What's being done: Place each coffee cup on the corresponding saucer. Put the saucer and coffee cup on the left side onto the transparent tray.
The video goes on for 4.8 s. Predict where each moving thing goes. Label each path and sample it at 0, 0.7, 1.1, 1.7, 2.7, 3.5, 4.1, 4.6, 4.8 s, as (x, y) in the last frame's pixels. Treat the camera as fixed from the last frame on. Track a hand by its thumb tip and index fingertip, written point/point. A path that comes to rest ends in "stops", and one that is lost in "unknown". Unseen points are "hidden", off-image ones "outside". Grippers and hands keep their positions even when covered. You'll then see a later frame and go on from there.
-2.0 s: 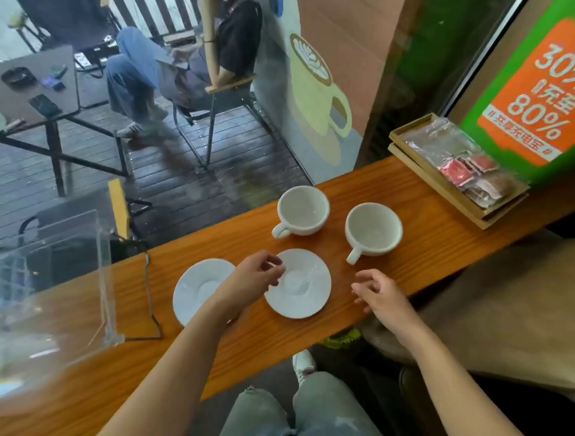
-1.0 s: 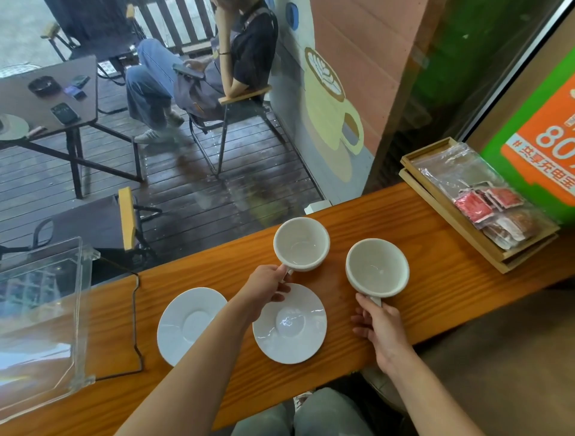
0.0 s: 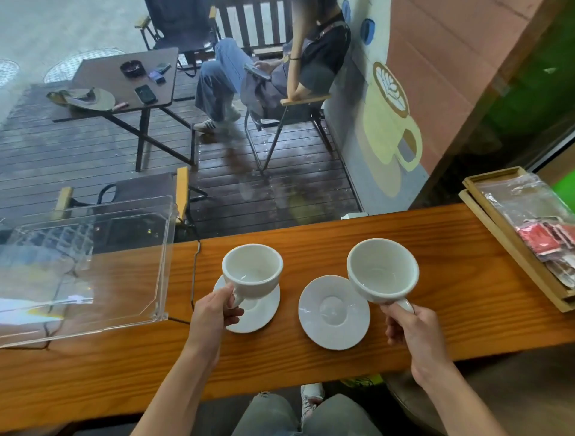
white coffee cup: (252, 270) (243, 282) (241, 286) (241, 287) (243, 285) (247, 294) (246, 280) (186, 222) (119, 217)
white coffee cup: (383, 271) (350, 297) (337, 302) (339, 306) (334, 303) stops
white saucer: (249, 307) (249, 307) (249, 307) (249, 307) (249, 307) (246, 307) (249, 300) (196, 246) (138, 242)
left hand: (229, 282)/(236, 307) (226, 307)/(238, 326) (225, 309)/(239, 318) (232, 312)/(242, 322) (223, 290)/(204, 281) (225, 294)/(225, 298) (222, 283)/(226, 286) (146, 234)/(168, 236) (72, 230)/(101, 232)
right hand: (379, 301)/(382, 319) (352, 331)/(356, 347) (340, 339)/(341, 353) (331, 342)/(332, 342) (276, 295)/(275, 296) (259, 291)/(275, 295) (266, 271)/(279, 279) (209, 212)/(229, 223) (140, 208)/(176, 217)

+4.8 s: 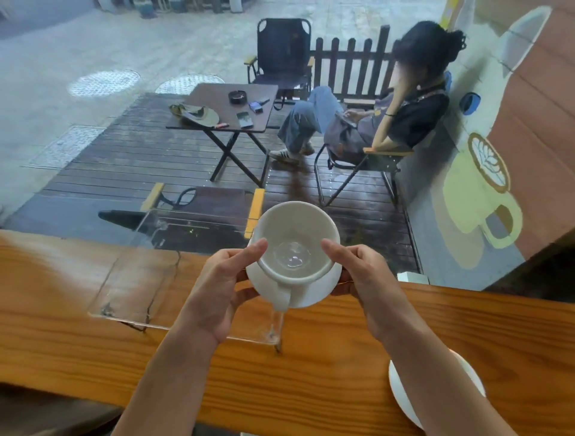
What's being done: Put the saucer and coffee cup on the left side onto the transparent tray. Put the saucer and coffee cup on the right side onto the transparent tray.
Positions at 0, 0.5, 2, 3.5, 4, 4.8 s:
white coffee cup: (295, 245) (180, 237) (168, 232) stops
white coffee cup: (467, 373) (467, 373) (467, 373) (444, 395) (424, 365) (258, 271)
white saucer: (294, 268) (188, 259) (182, 250) stops
white saucer: (411, 391) (411, 391) (411, 391) (424, 399) (407, 381) (255, 292)
left hand: (267, 249)/(266, 251) (138, 231)/(162, 243) (174, 217)/(161, 193) (418, 373)/(401, 371) (399, 337)/(390, 345) (226, 256)/(234, 242)
right hand: (325, 244)/(323, 252) (198, 234)/(213, 249) (239, 229)/(265, 223) (468, 378)/(450, 387) (453, 345)/(428, 364) (296, 254)/(280, 274)

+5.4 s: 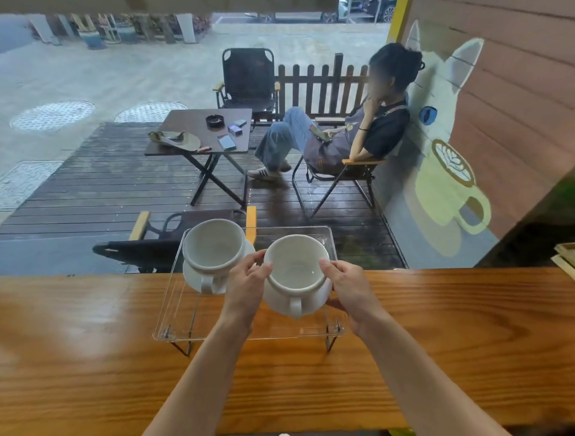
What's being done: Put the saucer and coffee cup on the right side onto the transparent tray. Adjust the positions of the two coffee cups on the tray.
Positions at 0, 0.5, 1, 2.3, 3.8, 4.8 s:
white coffee cup: (296, 265) (296, 260) (296, 261) (297, 250) (297, 244) (297, 244)
white saucer: (296, 283) (295, 278) (293, 279) (293, 267) (292, 260) (292, 260)
left hand: (272, 260)/(276, 248) (270, 253)/(277, 241) (267, 321)/(274, 313) (260, 368)/(255, 371) (264, 384)/(258, 364) (263, 382)/(257, 360)
right hand: (321, 256)/(310, 265) (320, 257)/(311, 263) (318, 296)/(316, 295) (303, 292)/(297, 279) (232, 281)/(226, 282) (227, 280)/(221, 281)

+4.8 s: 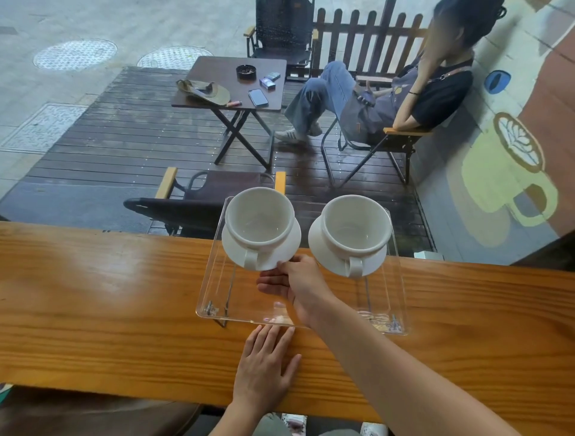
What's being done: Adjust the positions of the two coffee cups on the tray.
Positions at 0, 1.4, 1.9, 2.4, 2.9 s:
left hand: (301, 363)/(293, 339) (301, 352)/(291, 345) stops
right hand: (275, 259)/(266, 258) (365, 270)/(365, 262) (360, 270)/(348, 269) (368, 275)/(356, 269) (364, 273)/(350, 269)

